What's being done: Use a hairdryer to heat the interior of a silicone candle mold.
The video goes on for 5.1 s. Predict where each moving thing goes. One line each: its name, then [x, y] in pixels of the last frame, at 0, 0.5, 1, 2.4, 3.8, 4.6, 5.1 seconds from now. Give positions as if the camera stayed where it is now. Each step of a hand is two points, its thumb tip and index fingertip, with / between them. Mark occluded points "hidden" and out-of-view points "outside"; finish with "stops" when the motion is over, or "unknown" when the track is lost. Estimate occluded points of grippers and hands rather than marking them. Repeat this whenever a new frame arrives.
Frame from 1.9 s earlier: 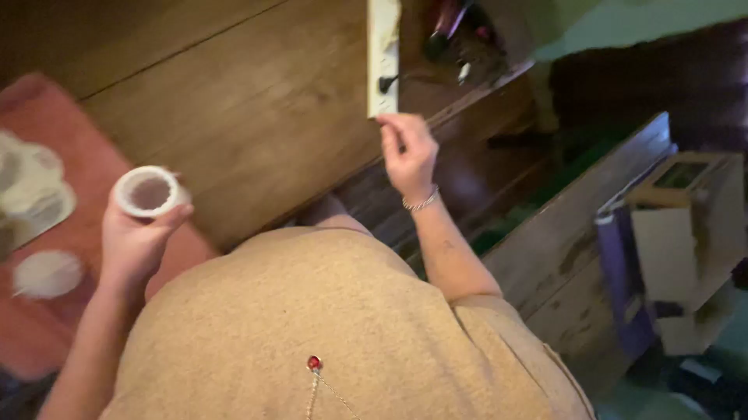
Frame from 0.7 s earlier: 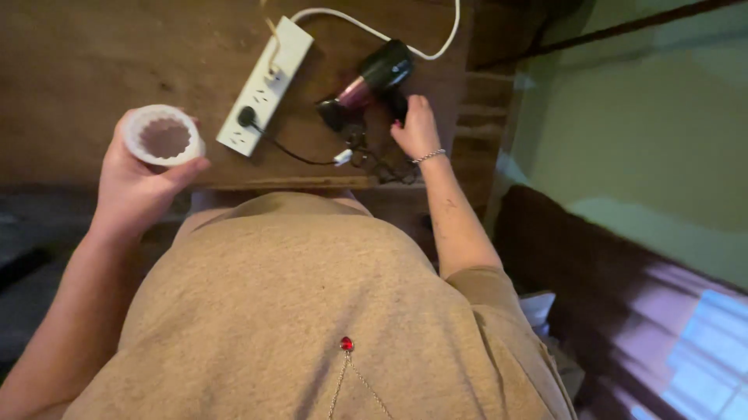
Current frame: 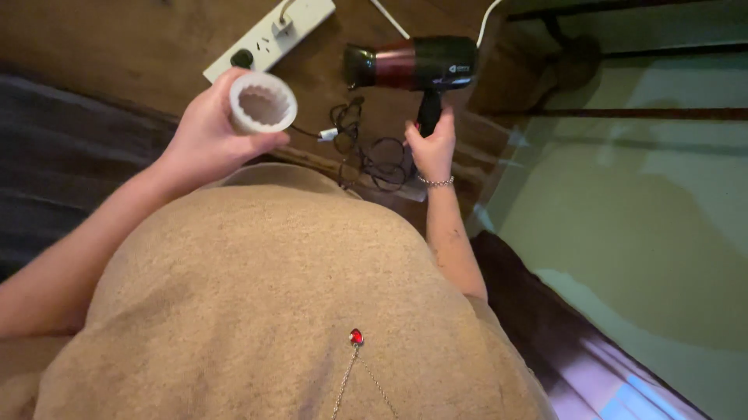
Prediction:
white translucent silicone candle mold: [262, 104] [294, 104] [339, 101] [339, 105] [330, 106] [319, 92] [308, 69]
black and red hairdryer: [421, 64] [398, 69] [423, 75] [412, 106] [396, 127] [400, 128] [416, 130]
left hand: [286, 143]/[269, 95] [313, 139]/[295, 94] [353, 137]/[354, 84] [355, 141]/[357, 94] [345, 136]/[347, 98] [336, 119]/[341, 67] [330, 102]/[313, 45]
right hand: [408, 124]/[432, 101] [394, 122]/[420, 97] [396, 133]/[427, 109] [383, 159]/[383, 152] [376, 175]/[373, 173] [375, 175]/[374, 173] [397, 168]/[400, 153]

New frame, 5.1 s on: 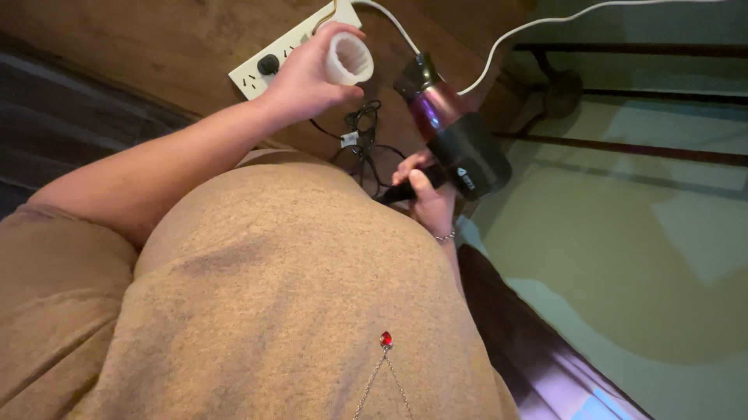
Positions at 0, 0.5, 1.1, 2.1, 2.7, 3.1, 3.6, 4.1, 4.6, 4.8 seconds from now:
white translucent silicone candle mold: [347, 60] [355, 71] [335, 63] [189, 17] [190, 21] [185, 18] [192, 24] stops
black and red hairdryer: [453, 134] [441, 129] [427, 111] [294, 33] [270, 17] [276, 18] [283, 24] [290, 25] stops
left hand: [360, 97]/[358, 39] [358, 93]/[361, 52] [339, 87]/[347, 41] [212, 48]/[182, 29] [213, 50]/[175, 11] [200, 46]/outside [214, 49]/outside [205, 52]/outside [212, 51]/outside [210, 49]/outside
right hand: [409, 176]/[415, 163] [415, 171]/[418, 157] [411, 157]/[412, 146] [301, 85]/[305, 52] [277, 67]/[281, 39] [285, 70]/[284, 46] [292, 73]/[293, 45] [296, 75]/[300, 55] [299, 75]/[302, 48] [300, 76]/[303, 49]

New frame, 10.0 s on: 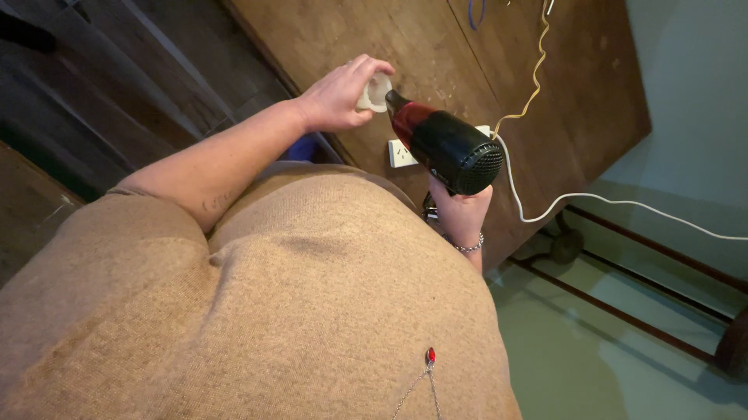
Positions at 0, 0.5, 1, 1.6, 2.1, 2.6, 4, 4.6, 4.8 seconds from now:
left hand: [372, 113]/[389, 71] [376, 123]/[388, 93] [377, 123]/[376, 103] [369, 119]/[392, 83] [374, 119]/[391, 84] [378, 115]/[389, 82] [372, 115]/[388, 75] [375, 117]/[384, 83] [377, 119]/[386, 78]

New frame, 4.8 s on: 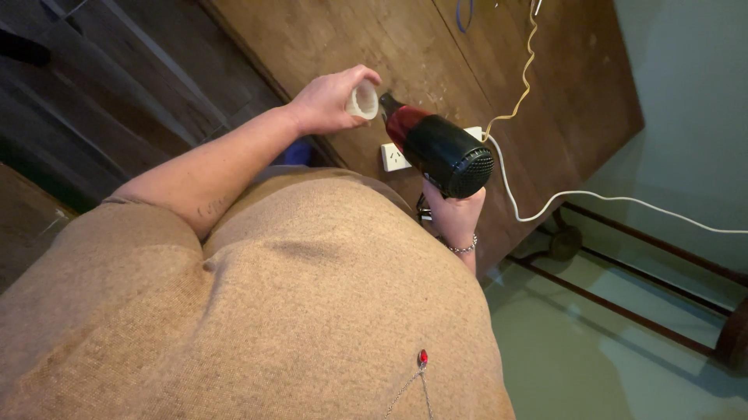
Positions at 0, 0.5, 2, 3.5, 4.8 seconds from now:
left hand: [368, 123]/[375, 82] [364, 113]/[376, 59] [371, 123]/[383, 87] [372, 118]/[381, 85] [371, 116]/[377, 74]

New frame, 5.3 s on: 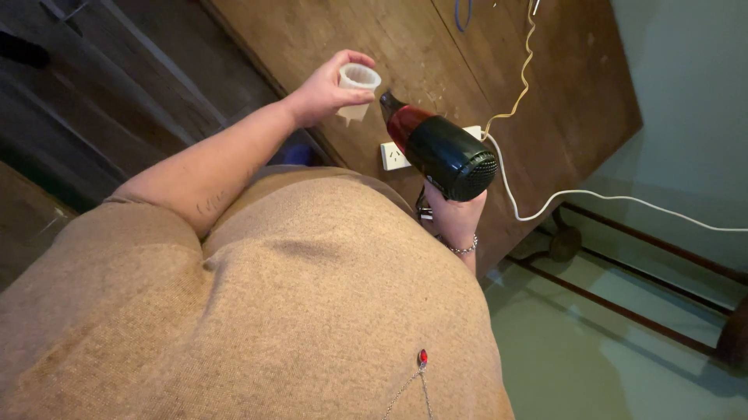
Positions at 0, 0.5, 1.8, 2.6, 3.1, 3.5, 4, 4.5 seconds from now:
left hand: [370, 97]/[371, 66] [365, 74]/[368, 64] [370, 114]/[375, 79] [363, 115]/[379, 83] [363, 111]/[377, 77] stops

